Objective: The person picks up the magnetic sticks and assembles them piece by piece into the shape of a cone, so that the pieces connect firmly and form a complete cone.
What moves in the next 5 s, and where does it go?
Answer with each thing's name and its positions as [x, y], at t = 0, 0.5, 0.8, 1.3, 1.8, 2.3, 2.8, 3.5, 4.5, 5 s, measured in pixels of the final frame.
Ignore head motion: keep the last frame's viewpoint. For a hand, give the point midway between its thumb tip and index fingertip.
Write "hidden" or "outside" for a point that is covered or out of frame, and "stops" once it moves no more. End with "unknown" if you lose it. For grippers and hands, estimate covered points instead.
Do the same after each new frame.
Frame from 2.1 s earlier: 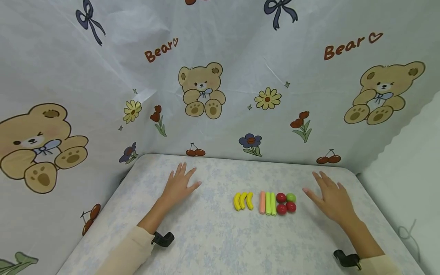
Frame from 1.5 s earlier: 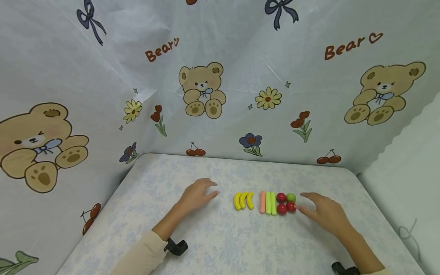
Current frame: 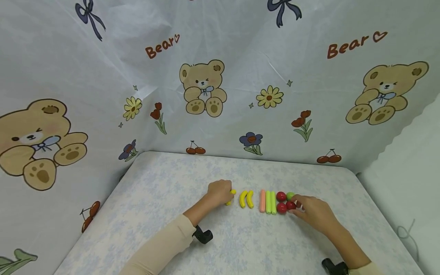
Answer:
yellow curved magnetic stick: [231, 195] [229, 195] [226, 197] [221, 202] [224, 212] [230, 221] [231, 223] [231, 234] [229, 237] [229, 238]
red magnetic ball: [291, 205] [291, 210] [292, 209] [284, 209] [266, 206] [248, 210] [244, 214] [242, 220] [238, 223] [239, 223]
left hand: [234, 197] [232, 197] [230, 198] [228, 201] [232, 210] [238, 218] [239, 220] [240, 224] stops
right hand: [295, 211] [294, 214] [294, 214] [286, 214] [268, 209] [250, 213] [247, 217] [245, 222] [252, 210] [253, 197]

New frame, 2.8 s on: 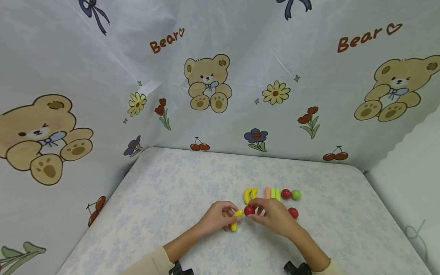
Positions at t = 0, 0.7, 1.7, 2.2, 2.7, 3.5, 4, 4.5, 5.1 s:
yellow curved magnetic stick: [235, 220] [235, 231] [233, 234] stops
yellow curved magnetic stick: [254, 193] [254, 193] [254, 193] [254, 193] [253, 196] [254, 192] [257, 199] [263, 209] [263, 220]
red magnetic ball: [249, 211] [247, 217] [243, 219] stops
right hand: [252, 214] [249, 219] [257, 207] [258, 194] [254, 195] [255, 193] [256, 196] [261, 209] [261, 221]

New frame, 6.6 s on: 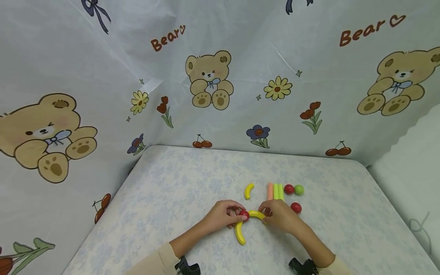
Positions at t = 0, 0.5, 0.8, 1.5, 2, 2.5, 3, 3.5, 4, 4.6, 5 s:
yellow curved magnetic stick: [258, 215] [253, 211] stops
green magnetic ball: [299, 189] [299, 189] [299, 189] [299, 189] [299, 190] [299, 190] [299, 189] [301, 189] [296, 184] [280, 191] [273, 202]
right hand: [264, 220] [259, 213] [258, 212] [267, 202] [292, 186] [303, 187] [302, 191] [305, 190] [300, 185] [283, 192] [276, 204]

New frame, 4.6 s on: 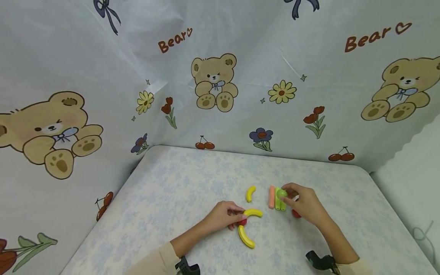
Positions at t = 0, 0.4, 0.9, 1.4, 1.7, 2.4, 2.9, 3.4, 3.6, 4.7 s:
yellow curved magnetic stick: [244, 238] [244, 238] [244, 239] [243, 241] [245, 244] stops
yellow curved magnetic stick: [254, 212] [254, 212] [255, 212] [253, 213] [250, 214] [241, 216] [237, 217] stops
red magnetic ball: [242, 221] [242, 221] [242, 220] [239, 222] [239, 225] [235, 231] stops
green magnetic ball: [282, 195] [275, 205] [268, 215] [264, 218] [264, 217] [254, 214] [251, 213] stops
right hand: [285, 195] [277, 207] [272, 216] [268, 220] [269, 220] [259, 217] [259, 210] [257, 194] [253, 195] [251, 194]

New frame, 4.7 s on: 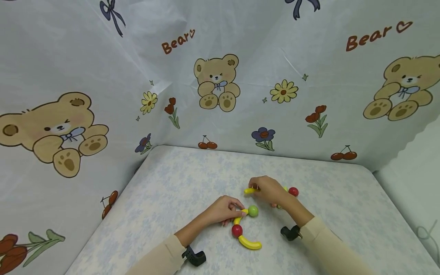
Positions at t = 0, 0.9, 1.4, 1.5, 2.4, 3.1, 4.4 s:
yellow curved magnetic stick: [249, 244] [248, 244] [249, 244] [249, 244] [249, 244] [254, 242] [263, 242]
yellow curved magnetic stick: [253, 190] [265, 204] [269, 214] [269, 217] [266, 218] [265, 214] [259, 211]
yellow curved magnetic stick: [240, 215] [240, 216] [240, 215] [240, 215] [240, 216] [239, 217] [239, 224]
red magnetic ball: [236, 231] [237, 230] [237, 230] [237, 230] [237, 230] [240, 232] [247, 239]
right hand: [254, 193] [266, 206] [269, 218] [269, 220] [265, 221] stops

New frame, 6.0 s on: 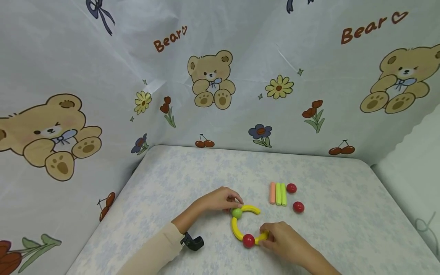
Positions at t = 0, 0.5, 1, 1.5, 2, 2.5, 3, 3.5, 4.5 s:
yellow curved magnetic stick: [261, 238] [265, 228] [265, 219] stops
yellow curved magnetic stick: [251, 209] [242, 209] [239, 209] stops
yellow curved magnetic stick: [235, 229] [240, 238] [243, 237] stops
red magnetic ball: [248, 241] [257, 240] [260, 235] stops
red magnetic ball: [298, 207] [298, 207] [298, 207] [298, 207] [298, 206] [296, 208] [276, 204] [258, 204] [250, 205]
green magnetic ball: [236, 213] [233, 221] stops
right hand: [263, 242] [262, 232] [262, 226] [277, 212] [301, 210] [297, 211] [278, 209] [260, 207] [256, 207]

